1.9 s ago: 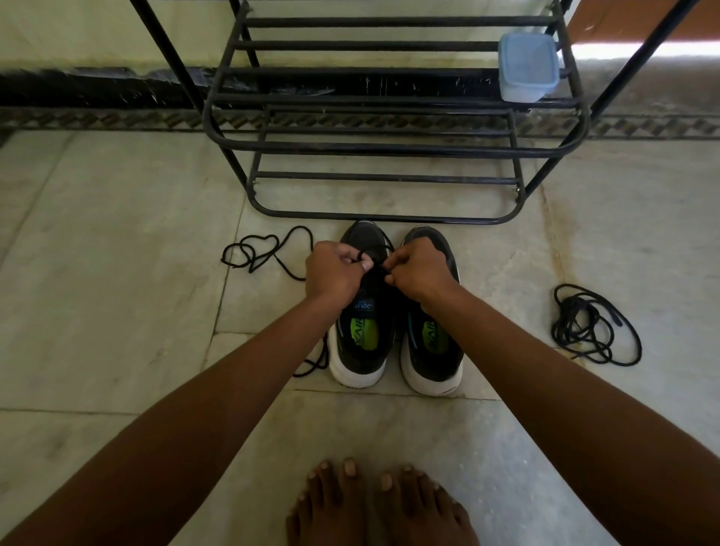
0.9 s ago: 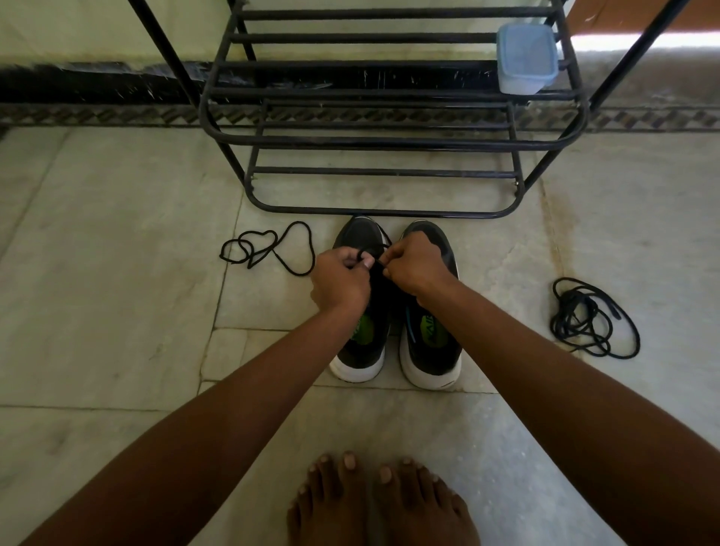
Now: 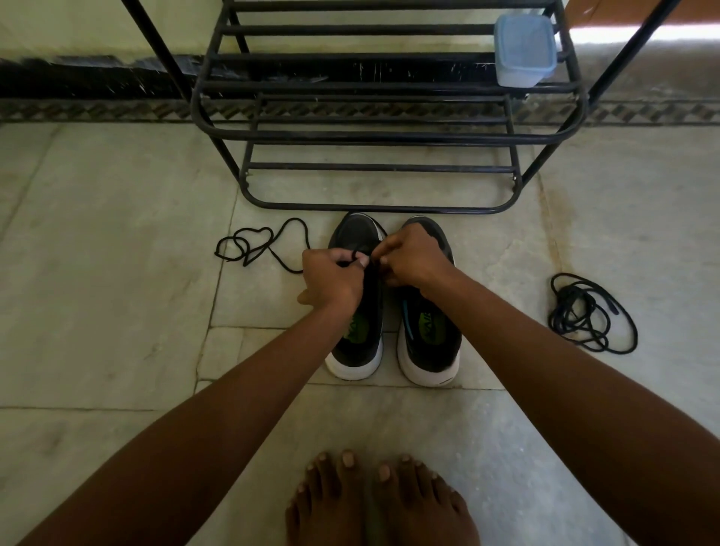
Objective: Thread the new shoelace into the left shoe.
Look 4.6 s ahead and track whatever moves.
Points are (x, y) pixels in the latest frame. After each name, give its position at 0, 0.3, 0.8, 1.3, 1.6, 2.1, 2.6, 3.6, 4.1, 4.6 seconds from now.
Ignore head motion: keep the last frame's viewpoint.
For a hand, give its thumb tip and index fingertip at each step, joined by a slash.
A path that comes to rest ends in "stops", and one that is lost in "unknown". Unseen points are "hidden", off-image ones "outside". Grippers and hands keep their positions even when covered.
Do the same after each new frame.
black shoelace: (362, 254) (361, 256) (379, 234) (389, 262) (420, 234) (395, 250) (380, 283) (321, 282) (321, 246) (315, 235)
left hand: (364, 255)/(363, 258) (369, 257)/(361, 257) (358, 267)/(348, 257) (355, 263)/(346, 254) (350, 284)/(346, 263) (341, 278)/(337, 278) (338, 278)/(335, 277) (313, 267)/(317, 268) (313, 232)/(310, 226) (268, 281)/(280, 287)
right hand: (384, 257)/(373, 260) (375, 255)/(369, 254) (411, 226)/(403, 223) (407, 265)/(413, 255) (439, 189)/(428, 199) (413, 240)/(408, 244) (384, 287)/(379, 292) (359, 311)/(373, 301) (335, 244)/(335, 240) (357, 213)/(350, 206)

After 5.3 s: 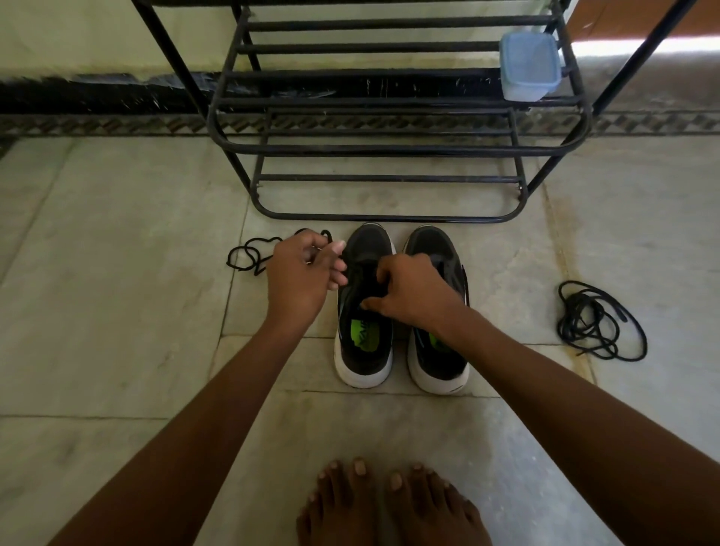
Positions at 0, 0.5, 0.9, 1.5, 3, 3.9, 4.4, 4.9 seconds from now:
black shoelace: (335, 254) (339, 251) (355, 264) (363, 267) (388, 262) (400, 268) (399, 275) (404, 297)
left hand: (337, 242)/(335, 251) (350, 265)/(346, 261) (367, 271)/(365, 268) (371, 273)/(370, 270) (363, 285)/(360, 273) (356, 283)/(356, 276) (365, 286)/(358, 264) (396, 341)/(405, 337)
right hand: (363, 303)/(381, 286) (384, 281)/(384, 285) (391, 286)/(385, 281) (390, 285)/(384, 280) (412, 236)/(405, 236) (404, 244)/(426, 243) (396, 268)/(403, 271) (404, 257)/(407, 265)

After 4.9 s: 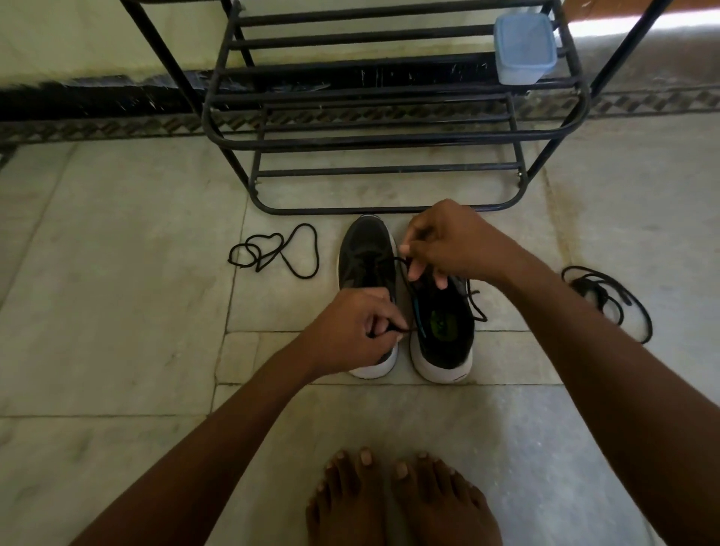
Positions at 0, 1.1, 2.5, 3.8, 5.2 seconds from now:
black shoelace: (405, 287) (385, 201) (367, 260) (356, 270) (311, 255)
left hand: (398, 332)/(407, 327) (358, 187)/(370, 196) (346, 279)/(354, 272) (339, 281)/(351, 272) (289, 179)/(290, 193)
right hand: (404, 247)/(406, 255) (438, 241)/(445, 252) (371, 267)/(371, 258) (357, 267)/(364, 264) (370, 297)/(371, 292)

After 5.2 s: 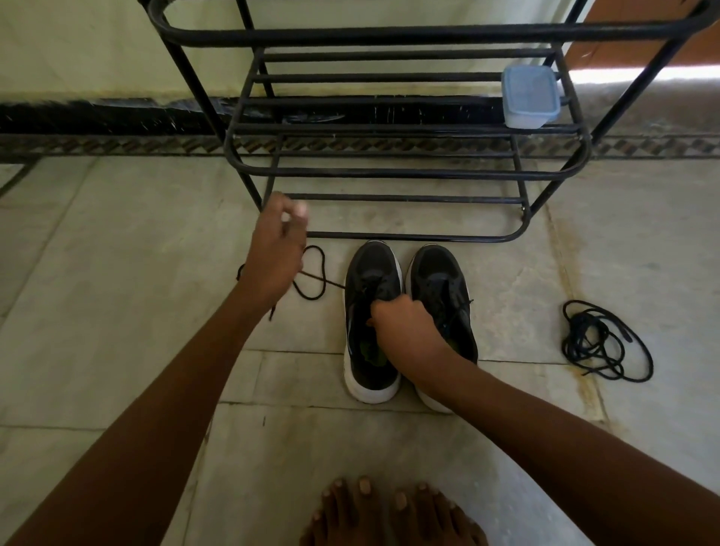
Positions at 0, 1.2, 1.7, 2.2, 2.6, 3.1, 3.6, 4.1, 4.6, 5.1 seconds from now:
black shoelace: (321, 279) (349, 269) (341, 276) (349, 271) (353, 280) (361, 285) (370, 282) (353, 283) (382, 299) (386, 299)
left hand: (305, 206)/(304, 219) (312, 280)/(318, 281) (322, 268)/(322, 260) (351, 262)/(355, 250) (328, 270)/(335, 257) (338, 287)/(344, 270) (355, 287)/(357, 287) (350, 281)/(356, 274) (368, 294)/(373, 295) (377, 299)/(381, 293)
right hand: (374, 322)/(376, 317) (378, 265)/(376, 254) (397, 268)/(396, 260) (385, 279)/(369, 276) (359, 297)/(356, 306) (378, 278)/(374, 286) (390, 270)/(393, 274) (371, 317)/(380, 303) (396, 302)/(392, 308) (397, 303)/(391, 302)

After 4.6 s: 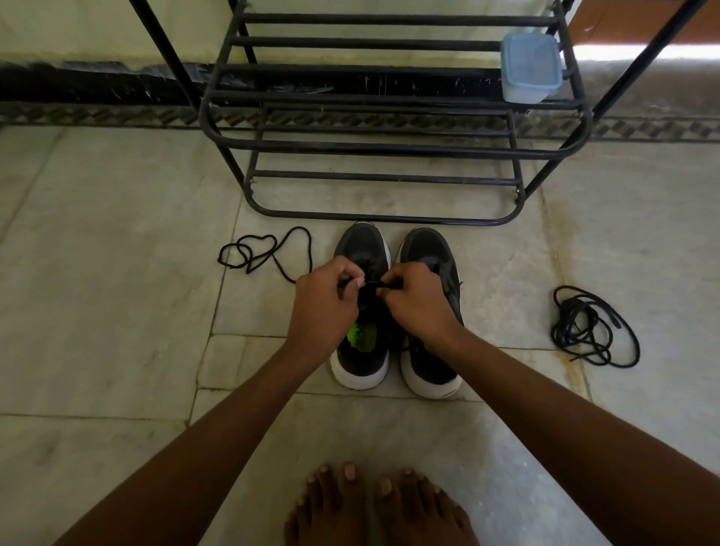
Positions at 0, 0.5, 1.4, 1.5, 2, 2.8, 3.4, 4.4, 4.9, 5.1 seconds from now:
left hand: (355, 279)/(361, 279) (365, 284)/(369, 277) (368, 282)/(372, 275) (368, 281)/(369, 274) (369, 280)/(372, 275) (363, 282)/(367, 278) (365, 281)/(370, 278) (363, 280)/(370, 276) (368, 282)/(376, 278) (368, 281)/(377, 278)

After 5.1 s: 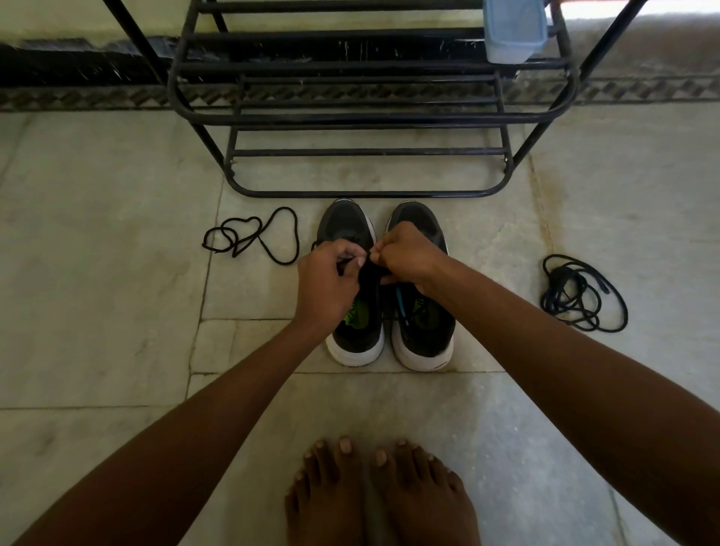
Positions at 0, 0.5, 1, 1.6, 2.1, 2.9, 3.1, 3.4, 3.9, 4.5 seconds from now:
black shoelace: (367, 257) (364, 257) (366, 256) (367, 259) (381, 255) (383, 254) (384, 264) (388, 264) (391, 284) (372, 352)
left hand: (355, 258)/(364, 254) (354, 257)/(358, 252) (358, 257)/(364, 253) (359, 258)/(355, 253) (343, 280)/(325, 274) (348, 277)/(327, 268) (351, 276)/(328, 270) (375, 295)/(369, 253) (385, 282)/(385, 275) (373, 395)/(390, 391)
right hand: (374, 253)/(371, 262) (373, 255)/(372, 258) (375, 253)/(372, 262) (375, 256)/(368, 260) (405, 218)/(398, 210) (381, 246)/(396, 239) (391, 261)/(384, 255) (394, 274)/(389, 260) (418, 254)/(415, 252) (379, 258)/(366, 238)

